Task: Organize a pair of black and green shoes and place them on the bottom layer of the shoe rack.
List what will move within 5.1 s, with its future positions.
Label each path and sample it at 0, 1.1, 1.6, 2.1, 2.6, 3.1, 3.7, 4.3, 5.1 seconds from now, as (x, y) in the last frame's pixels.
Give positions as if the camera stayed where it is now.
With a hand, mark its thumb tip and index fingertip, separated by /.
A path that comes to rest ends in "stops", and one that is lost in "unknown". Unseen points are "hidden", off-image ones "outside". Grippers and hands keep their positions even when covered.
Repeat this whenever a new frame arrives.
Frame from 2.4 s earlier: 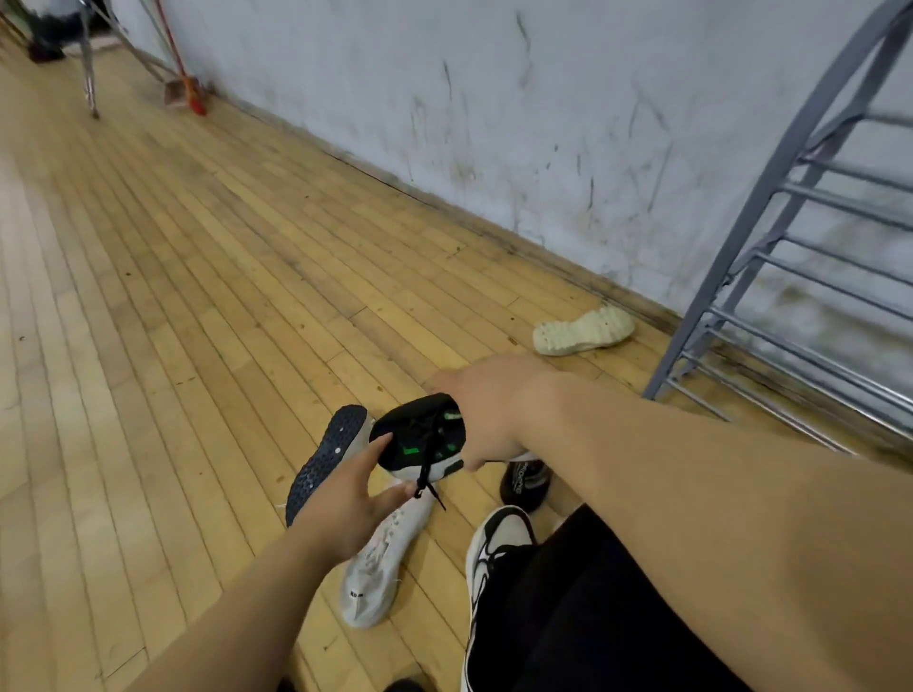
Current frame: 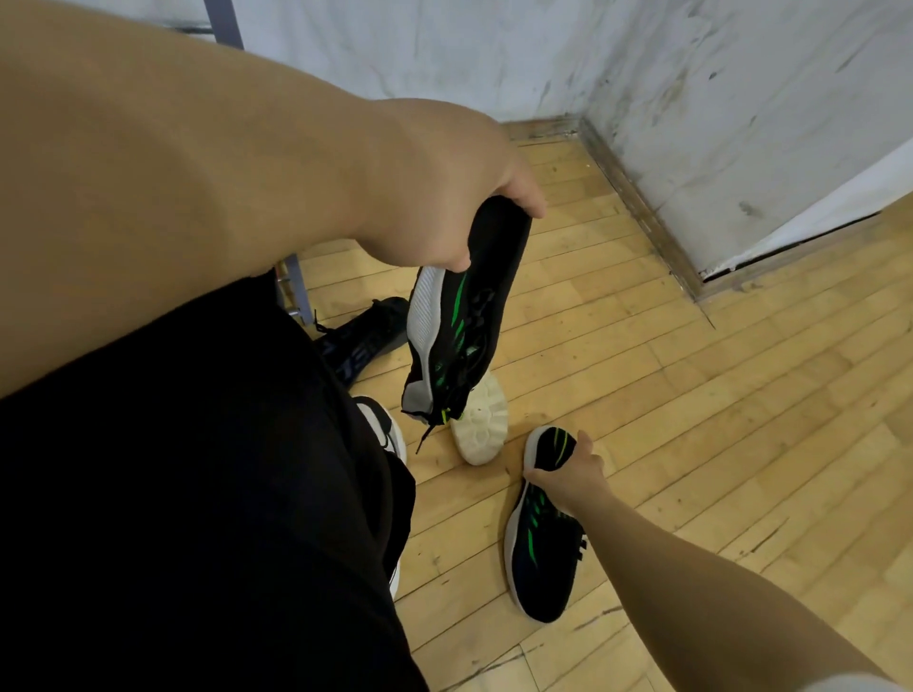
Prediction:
black sneaker with green stripes: hidden (463, 295) (181, 13) outside outside outside outside outside outside
black sneaker with green stripes: (544, 525) (531, 549) (479, 285) outside outside outside outside outside outside
right hand: (525, 470)/(582, 430) (523, 451)/(531, 418) (494, 136)/(465, 13) unknown

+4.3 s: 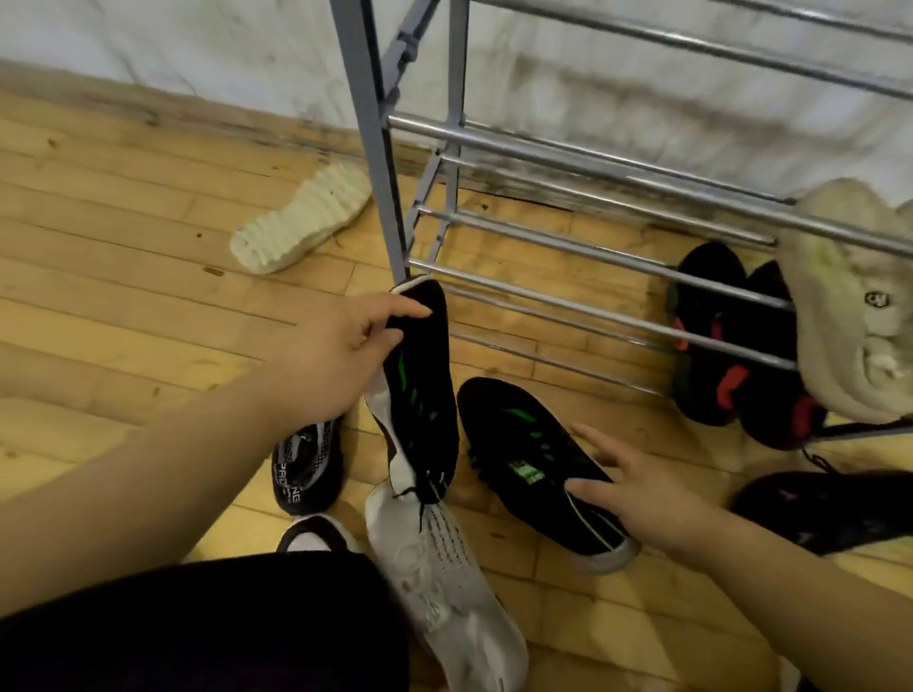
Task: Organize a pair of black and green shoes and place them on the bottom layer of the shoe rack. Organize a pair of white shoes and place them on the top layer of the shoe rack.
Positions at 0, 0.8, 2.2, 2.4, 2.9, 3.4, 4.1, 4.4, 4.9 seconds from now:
black sneaker with green stripes: (417, 388) (435, 395) (530, 205) (527, 206) (485, 239) (480, 242) hidden hidden hidden
black sneaker with green stripes: (542, 471) (543, 434) (560, 297) (561, 295) (541, 280) (529, 281) (523, 290) stops
white knit sneaker with green heel tab: (447, 592) (447, 592) (447, 592) (447, 592) (447, 592) (447, 592) (443, 585) (405, 506) outside
left hand: (394, 328)/(427, 307) (408, 431)/(435, 351) (488, 328)/(485, 277) (475, 331)/(474, 293) (437, 352)/(423, 294) (442, 339)/(437, 282) (374, 521)/(412, 489) (339, 437)/(365, 420) outside
right hand: (563, 480)/(567, 418) (571, 472)/(550, 412) (521, 387)/(569, 300) (521, 368)/(569, 299) (499, 364)/(545, 287) (498, 368)/(531, 293) (441, 546)/(431, 522) (424, 461)/(399, 453) outside

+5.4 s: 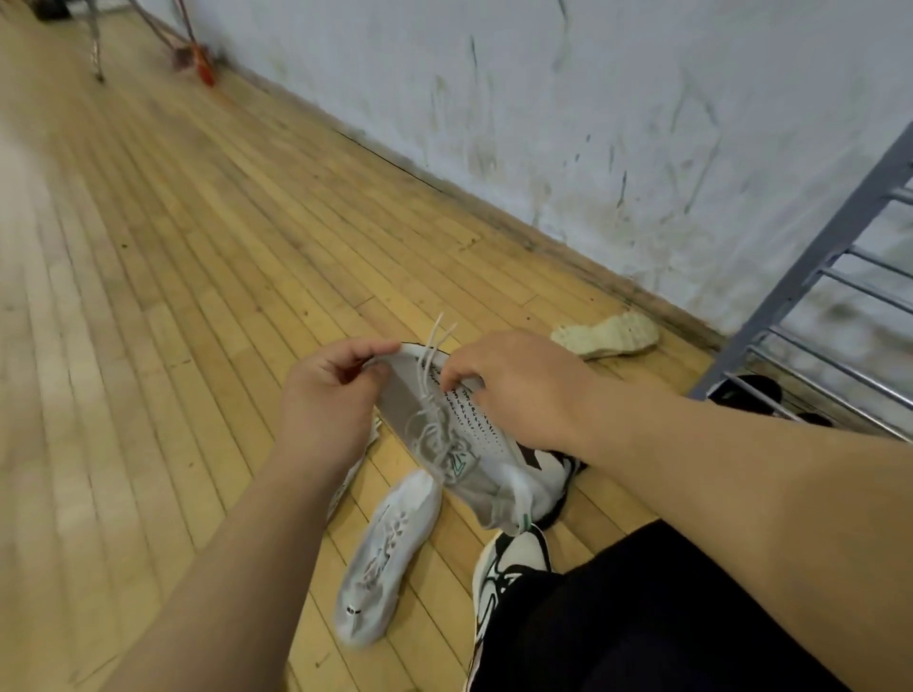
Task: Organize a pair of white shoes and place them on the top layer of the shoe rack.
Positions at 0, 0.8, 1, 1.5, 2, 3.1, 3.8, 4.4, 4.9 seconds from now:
white knit sneaker with green heel tab: (464, 435) (489, 403) (504, 402) (518, 411) (516, 411) hidden hidden outside outside
left hand: (382, 358)/(397, 346) (406, 348)/(422, 324) (415, 347)/(431, 324) (424, 362)/(440, 338) (423, 371)/(439, 346) unknown
right hand: (484, 380)/(438, 385) (509, 346)/(466, 354) (519, 344)/(477, 350) (529, 350)/(484, 357) (529, 356)/(482, 362) unknown

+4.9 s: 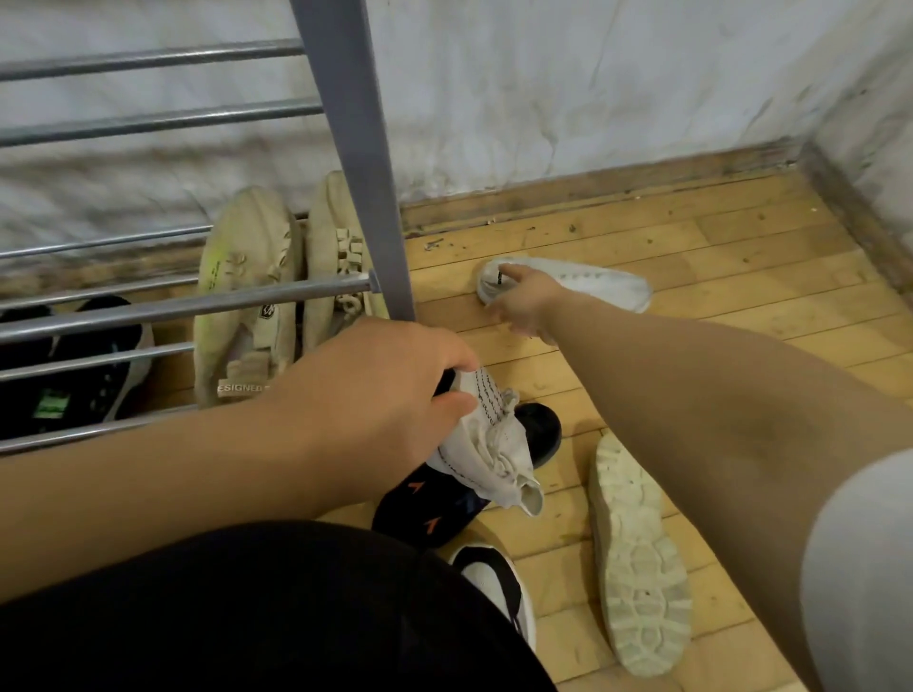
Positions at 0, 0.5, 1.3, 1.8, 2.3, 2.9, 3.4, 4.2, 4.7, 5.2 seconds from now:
white knit sneaker with green heel tab: (482, 435) (490, 437) (456, 486) (456, 484) (458, 488) (455, 495) outside outside outside outside
white low-top sneaker: (566, 287) (566, 306) (618, 439) (713, 430) (724, 465) (724, 465) (724, 465) hidden hidden hidden
beige chunky-soled sneaker: (639, 556) (639, 556) (639, 556) (639, 556) (613, 542) (614, 578) outside hidden hidden hidden
left hand: (483, 380)/(493, 341) (480, 368)/(495, 330) (429, 392)/(469, 380) (440, 392)/(479, 382) (446, 395)/(485, 384) (439, 407)/(481, 399) unknown
right hand: (490, 310)/(503, 266) (536, 319)/(542, 307) (603, 533)/(628, 469) (685, 497)/(734, 453) (614, 517)/(671, 468) (623, 515)/(636, 477) (6, 626)/outside outside outside outside

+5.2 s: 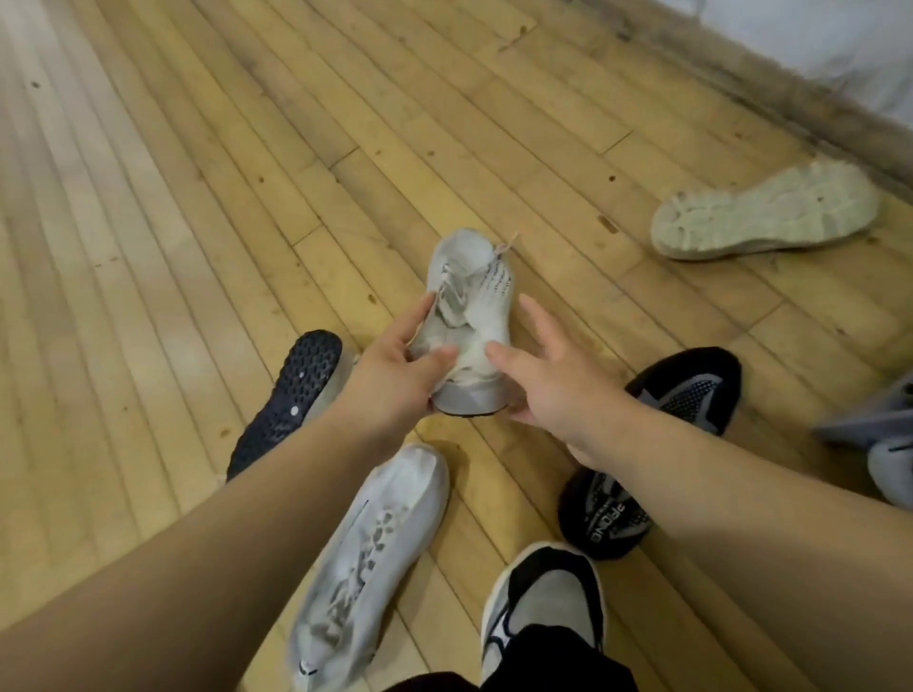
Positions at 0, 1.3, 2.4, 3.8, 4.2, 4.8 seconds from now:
white knit sneaker with green heel tab: (468, 321) (292, 597) (424, 503) hidden hidden hidden
left hand: (452, 345)/(433, 294) outside (293, 612)/(301, 552) unknown
right hand: (480, 342)/(513, 291) outside (370, 668)/(387, 492) unknown

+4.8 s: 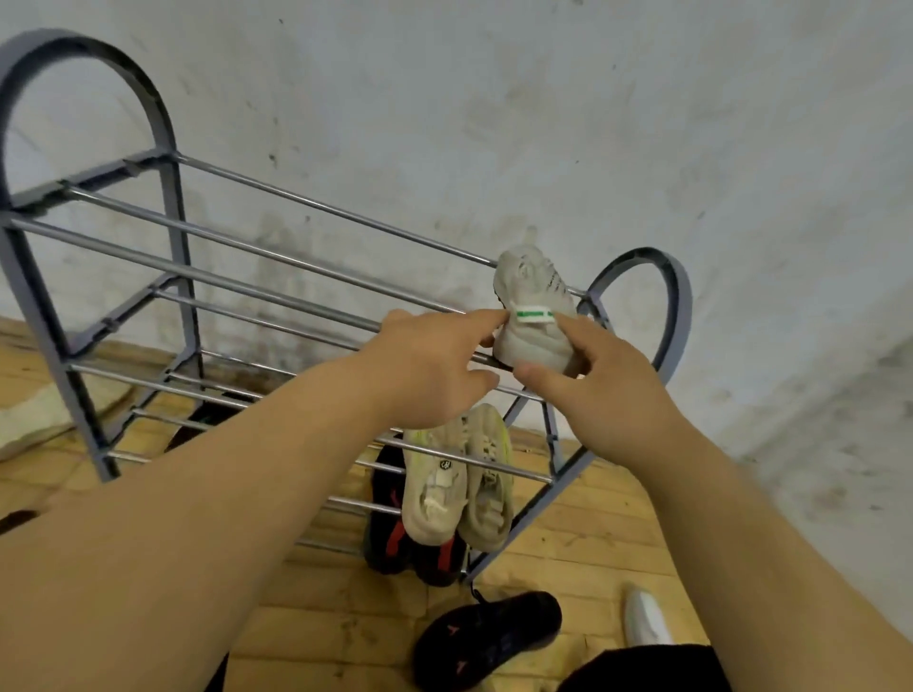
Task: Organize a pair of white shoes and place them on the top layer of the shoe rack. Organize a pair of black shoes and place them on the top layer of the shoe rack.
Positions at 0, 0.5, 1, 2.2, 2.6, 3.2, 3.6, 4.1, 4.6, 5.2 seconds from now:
white knit sneaker with green heel tab: (534, 310) (579, 314) (567, 313) hidden (620, 340) (620, 340) hidden hidden hidden hidden
black sneaker with orange marks: (485, 639) (485, 639) (485, 639) (481, 648) (411, 640) (42, 453) outside hidden outside outside
left hand: (499, 364)/(514, 317) (524, 367)/(564, 322) (531, 420)/(544, 360) (446, 687)/(426, 632) (359, 677)/(340, 642) outside outside unknown
right hand: (515, 360)/(518, 321) (574, 371)/(577, 332) (608, 378)/(627, 358) (526, 614)/(542, 586) (500, 643)/(484, 615) (204, 559)/(176, 471) outside unknown

